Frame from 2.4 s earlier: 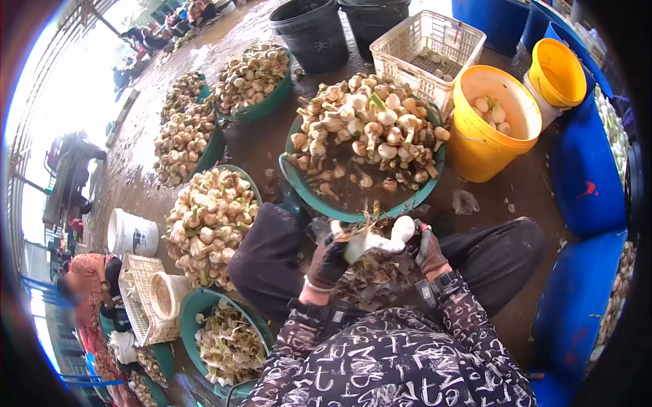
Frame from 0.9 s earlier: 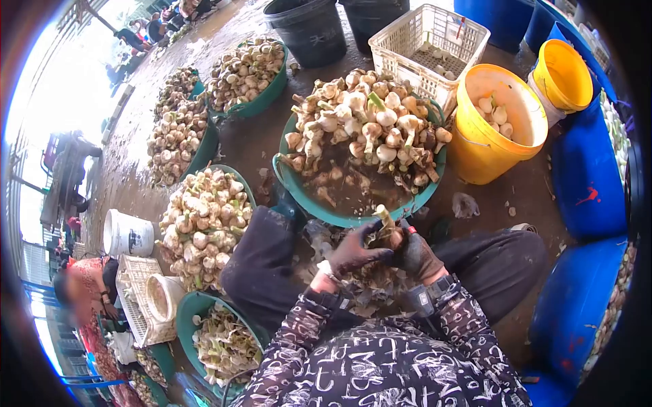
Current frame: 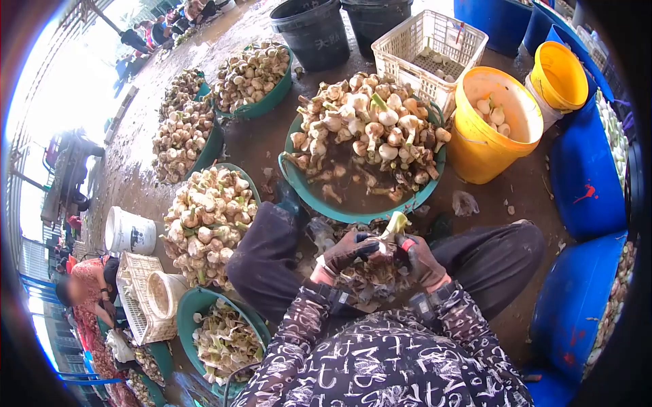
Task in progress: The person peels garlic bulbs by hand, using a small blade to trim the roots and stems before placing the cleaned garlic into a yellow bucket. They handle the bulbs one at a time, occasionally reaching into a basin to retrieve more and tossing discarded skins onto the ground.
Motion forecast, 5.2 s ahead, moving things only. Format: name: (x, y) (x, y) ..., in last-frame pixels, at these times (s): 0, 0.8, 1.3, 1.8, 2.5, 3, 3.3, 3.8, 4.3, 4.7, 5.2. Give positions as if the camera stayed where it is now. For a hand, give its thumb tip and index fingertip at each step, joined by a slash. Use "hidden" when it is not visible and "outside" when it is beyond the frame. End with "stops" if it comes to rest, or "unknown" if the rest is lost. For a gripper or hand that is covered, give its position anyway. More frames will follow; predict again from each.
small knife with red band: (405, 243) (397, 257) (432, 220) (430, 224) (403, 221) (414, 231) (413, 231) (416, 245) (415, 226) (435, 219) (423, 218)
small garlic bulb with stem: (388, 241) (377, 238) (407, 224) (403, 224) hidden hidden hidden hidden hidden hidden hidden
large garlic bulb with stem: hidden hidden hidden hidden (389, 227) (386, 235) (400, 242) (384, 241) (390, 235) (415, 220) (476, 137)
left hand: (378, 246)/(381, 245) (372, 244)/(376, 232) (371, 288)/(373, 278) (392, 202)/(377, 202) (390, 229)/(393, 212) (391, 247)/(385, 228) (389, 245)/(378, 219) (373, 246)/(375, 235) (364, 246)/(368, 240) (315, 231)/(326, 225) (346, 207)/(342, 190)
right hand: (399, 234)/(389, 239) (390, 247)/(387, 225) (427, 213)/(418, 219) (422, 218)/(418, 215) (400, 209)/(393, 219) (407, 222)/(391, 230) (403, 228)/(392, 236) (408, 237)/(394, 227) (409, 219)/(406, 220) (431, 208)/(416, 208) (491, 167)/(472, 162)

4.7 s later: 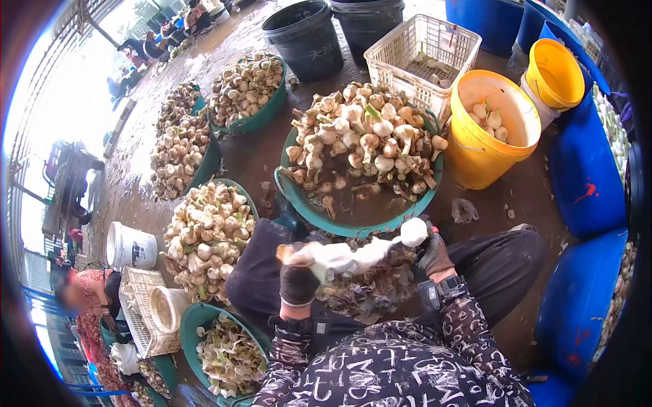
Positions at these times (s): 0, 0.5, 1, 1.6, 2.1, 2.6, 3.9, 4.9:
small knife with red band: (433, 230) (421, 231) (407, 231) (401, 254) (406, 253) (401, 271) (419, 241) (405, 253)
large garlic bulb with stem: (413, 232) (472, 146) hidden hidden hidden hidden hidden hidden
small garlic bulb with stem: hidden hidden (357, 213) (386, 254) (392, 260) (390, 263) (401, 248) (385, 255)
left hand: (310, 250)/(322, 244) (343, 221)/(339, 204) (360, 218)/(352, 217) (394, 266)/(390, 242) (390, 263)/(380, 239) (380, 269)/(382, 256) (390, 293)/(383, 285) (383, 261)/(392, 259)
right hand: (428, 220)/(414, 220) (488, 176)/(469, 173) (399, 224)/(394, 227) (395, 244)/(396, 245) (400, 247)/(394, 253) (391, 268)/(384, 248) (409, 233)/(408, 239) (399, 249)/(394, 238)

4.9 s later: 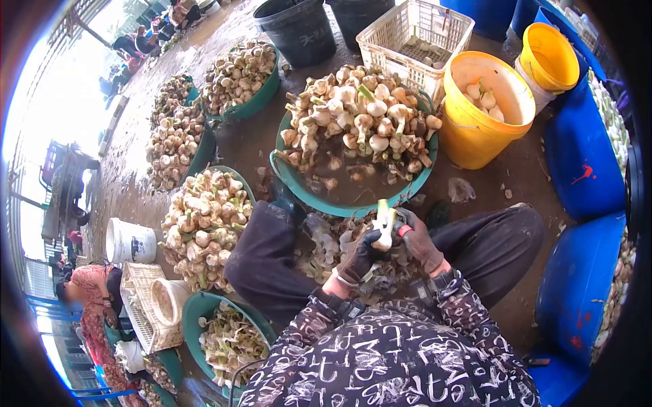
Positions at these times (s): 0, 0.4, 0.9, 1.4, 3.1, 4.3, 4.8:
small knife with red band: (402, 230) (403, 234) (411, 227) (420, 218) (434, 162) (402, 237) (400, 253)
small garlic bulb with stem: (383, 232) (390, 238) (393, 233) (401, 225) (409, 162) hidden hidden
left hand: (381, 238)/(390, 236) (384, 240)/(381, 234) (385, 238)/(381, 223) (386, 263)/(378, 248) (341, 188)/(337, 181) (391, 250)/(378, 226) (372, 250)/(375, 237)
right hand: (396, 226)/(391, 216) (397, 227)/(389, 221) (403, 219)/(394, 214) (410, 216)/(401, 211) (426, 159)/(411, 158) (398, 226)/(387, 236) (387, 251)/(382, 226)

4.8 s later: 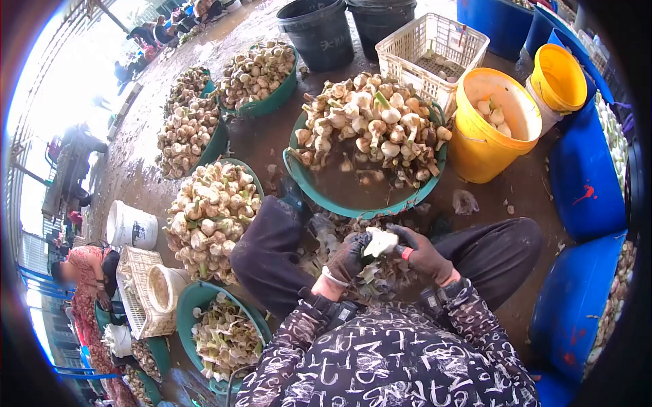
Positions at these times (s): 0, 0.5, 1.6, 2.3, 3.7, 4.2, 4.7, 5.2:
small knife with red band: (405, 253) (422, 223) (405, 203) (399, 223) hidden (383, 252) (400, 244) (411, 240)
garlic bulb with stem: (381, 242) (405, 228) hidden hidden hidden hidden hidden hidden
garlic bulb with green stem: hidden hidden (373, 185) (382, 233) (384, 249) (384, 247) (384, 244) (391, 241)
left hand: (378, 248)/(382, 236) (382, 268)/(385, 261) (382, 193)/(373, 184) (390, 245)/(382, 226) (391, 258)/(381, 240) (388, 260)/(380, 246) (394, 254)/(382, 232) (397, 252)/(389, 231)
right hand: (393, 250)/(389, 226) (413, 222)/(410, 217) (399, 196)/(401, 201) (395, 220)/(404, 219) (258, 405)/(225, 370) (379, 244)/(370, 208) (395, 238)/(400, 243) (402, 230)/(388, 236)

